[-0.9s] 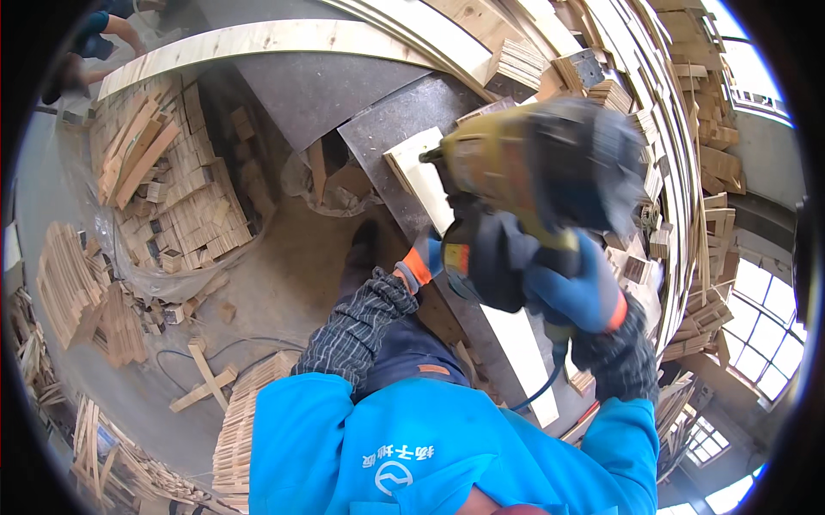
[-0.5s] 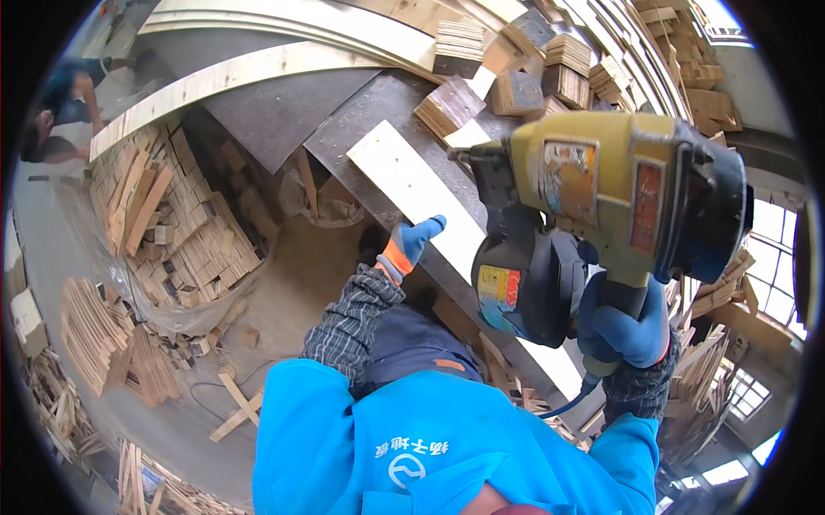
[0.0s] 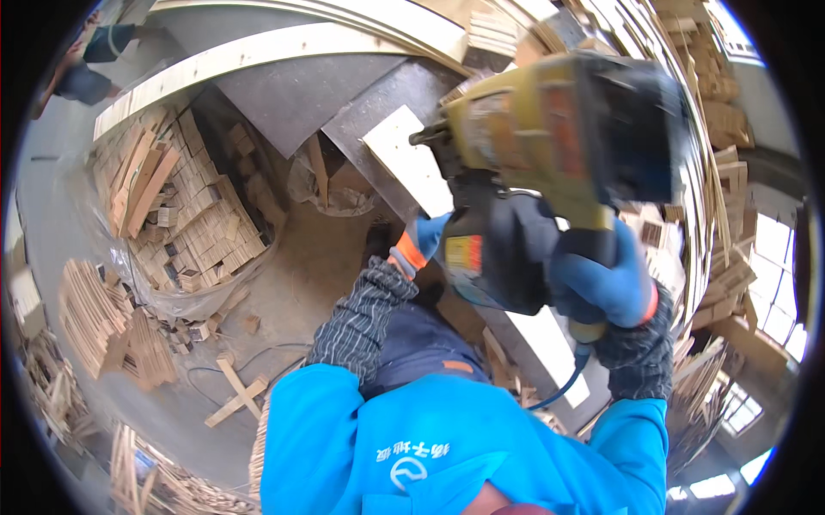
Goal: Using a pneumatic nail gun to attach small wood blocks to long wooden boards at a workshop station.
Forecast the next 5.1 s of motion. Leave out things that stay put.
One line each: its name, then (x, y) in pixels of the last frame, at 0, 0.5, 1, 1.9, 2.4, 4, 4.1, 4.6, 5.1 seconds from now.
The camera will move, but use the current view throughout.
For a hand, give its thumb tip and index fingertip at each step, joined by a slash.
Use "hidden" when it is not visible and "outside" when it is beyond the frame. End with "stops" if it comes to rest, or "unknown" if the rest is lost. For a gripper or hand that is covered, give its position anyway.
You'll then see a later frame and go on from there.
yellow and black pneumatic nail gun: (548, 167) (634, 388) (581, 388) (605, 403) stops
long pale board with end blocks: (441, 206) (457, 278) (457, 278) (457, 278) (459, 301) (505, 225) (503, 228) (506, 247) (511, 247)
plywood block with dark mottled face: hidden (610, 176) (610, 176) (595, 314) (558, 278) hidden hidden hidden hidden
left hand: (452, 213)/(457, 198) (464, 275)/(459, 262) (577, 230)/(589, 185) (614, 319)/(599, 294) (512, 343)/(546, 313) (557, 292)/(594, 278) (556, 291)/(593, 274) (539, 280)/(581, 251) (550, 285)/(584, 265)
right hand: (564, 272)/(556, 249) (615, 411)/(619, 400) (570, 404)/(584, 399) (590, 344)/(624, 319) (564, 307)/(590, 283) (577, 343)/(607, 322) (576, 339)/(605, 318) (574, 337)/(605, 316) (572, 334)/(605, 311)

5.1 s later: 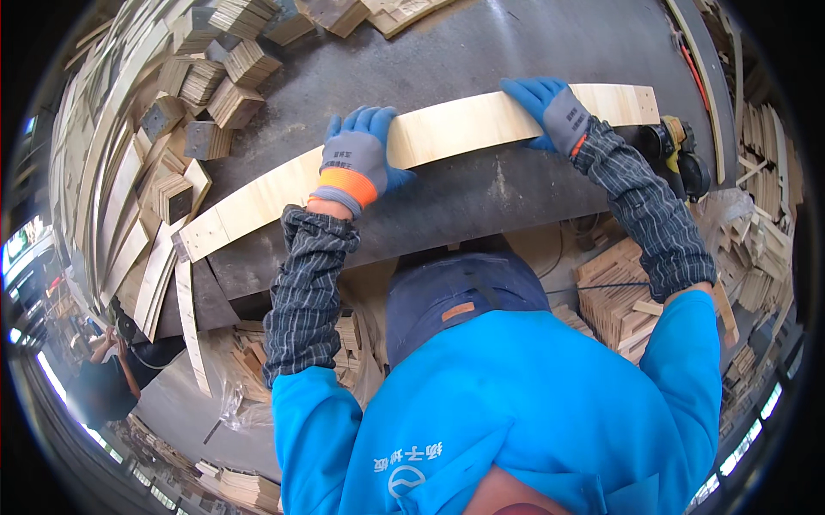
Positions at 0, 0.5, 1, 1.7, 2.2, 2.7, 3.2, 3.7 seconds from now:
yellow and black pneumatic nail gun: (674, 149) (674, 149) (671, 148) (610, 186) (552, 167) (501, 156) (494, 140) (713, 178)
long pale board with end blocks: (419, 136) (423, 134) (419, 134) (422, 137) (416, 142) (410, 142) (406, 141) (402, 135)
left hand: (402, 166)/(393, 112) (395, 162)/(384, 116) (393, 162)/(381, 115) (413, 158)/(398, 114) (422, 158)/(408, 120) (419, 158)/(406, 121) (411, 161)/(392, 113) (409, 159)/(394, 112)
right hand: (530, 137)/(506, 83) (633, 130)/(655, 105) (659, 167)/(679, 148) (617, 271)/(615, 244) (541, 247)/(538, 224) (518, 240)/(517, 221) (531, 216)/(527, 198) (708, 208)/(708, 205)

